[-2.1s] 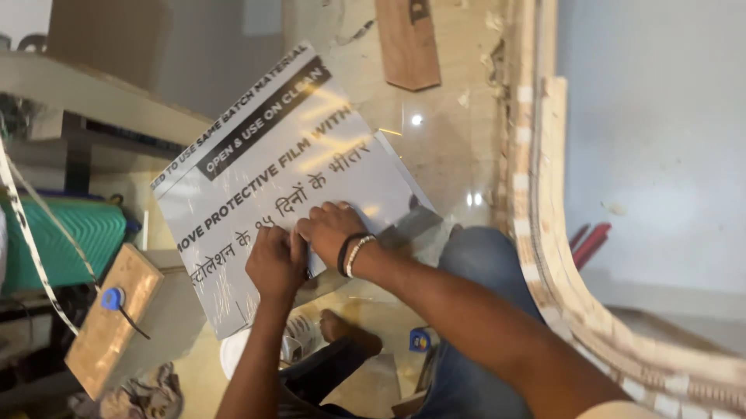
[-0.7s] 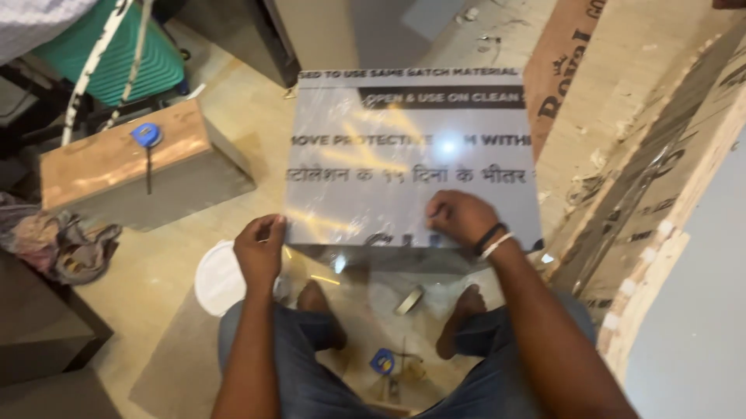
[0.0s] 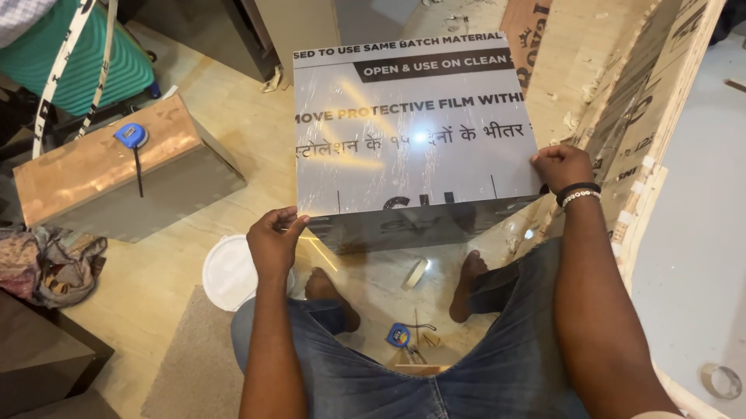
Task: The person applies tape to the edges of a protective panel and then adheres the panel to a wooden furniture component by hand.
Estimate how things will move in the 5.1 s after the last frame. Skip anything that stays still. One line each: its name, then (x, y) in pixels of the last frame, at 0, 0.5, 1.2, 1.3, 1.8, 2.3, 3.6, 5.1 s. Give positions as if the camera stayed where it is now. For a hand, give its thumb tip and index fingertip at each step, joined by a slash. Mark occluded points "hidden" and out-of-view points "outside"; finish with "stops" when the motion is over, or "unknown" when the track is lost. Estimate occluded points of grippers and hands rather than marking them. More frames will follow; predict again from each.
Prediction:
grey laminate panel with printed protective film: (410, 122) (411, 121) (403, 123) (403, 123) (403, 123) (421, 130) outside hidden
left hand: (306, 218)/(293, 211) (303, 214)/(291, 207) (426, 271)/(433, 231) (469, 337)/(459, 260) (399, 218)/(380, 203) (328, 217)/(306, 205) (371, 158)/(360, 146) (357, 130)/(352, 132)
right hand: (534, 157)/(538, 157) (531, 161)/(535, 161) (438, 243)/(415, 208) (473, 221)/(447, 194) (516, 227)/(507, 213) (545, 171)/(545, 170) outside unknown

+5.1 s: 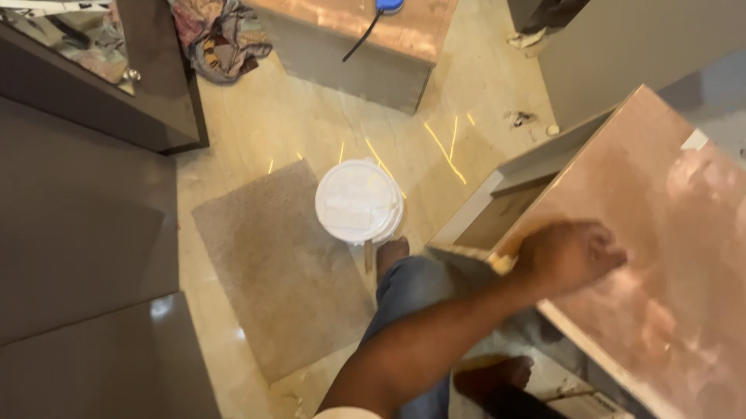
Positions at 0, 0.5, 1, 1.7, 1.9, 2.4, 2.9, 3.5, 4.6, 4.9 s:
small piece of masking tape: (501, 263) (501, 263) (501, 263) (501, 263) (526, 267) (525, 264) (526, 292) (513, 278) hidden hidden
left hand: (621, 258)/(603, 244) outside unknown

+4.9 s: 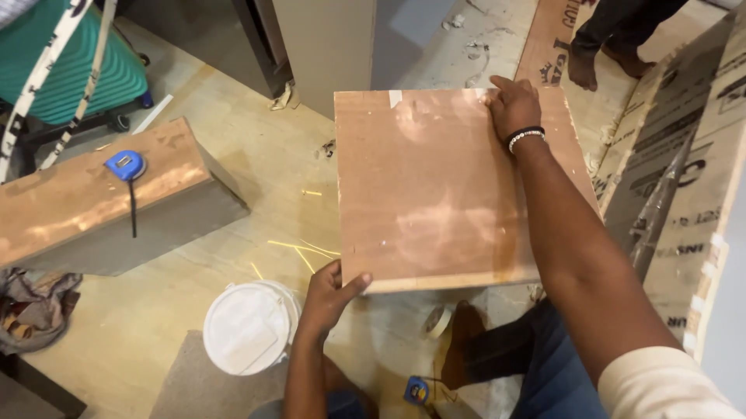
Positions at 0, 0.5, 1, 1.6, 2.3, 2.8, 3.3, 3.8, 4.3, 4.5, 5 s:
small piece of masking tape: hidden (470, 83) hidden hidden (469, 85) (475, 99) (456, 124) (456, 124) (456, 124) hidden hidden
left hand: (367, 276)/(366, 262) (372, 278)/(366, 265) (377, 283)/(368, 267) (378, 281)/(367, 266) (377, 279)/(367, 261) (376, 279)/(366, 256) (350, 269)/(338, 254) (342, 264)/(329, 253) (354, 228)/(344, 224) (291, 230)/(291, 226) (187, 324)/(173, 338)
right hand: (490, 100)/(494, 85) (473, 81)/(477, 87) (478, 90)/(489, 101) (469, 80)/(479, 100) (469, 87)/(480, 91) (482, 115)/(479, 105) (447, 250)/(441, 245) (426, 254)/(424, 248) (430, 164)/(431, 166) (384, 326)/(379, 330) (308, 348)/(309, 343)

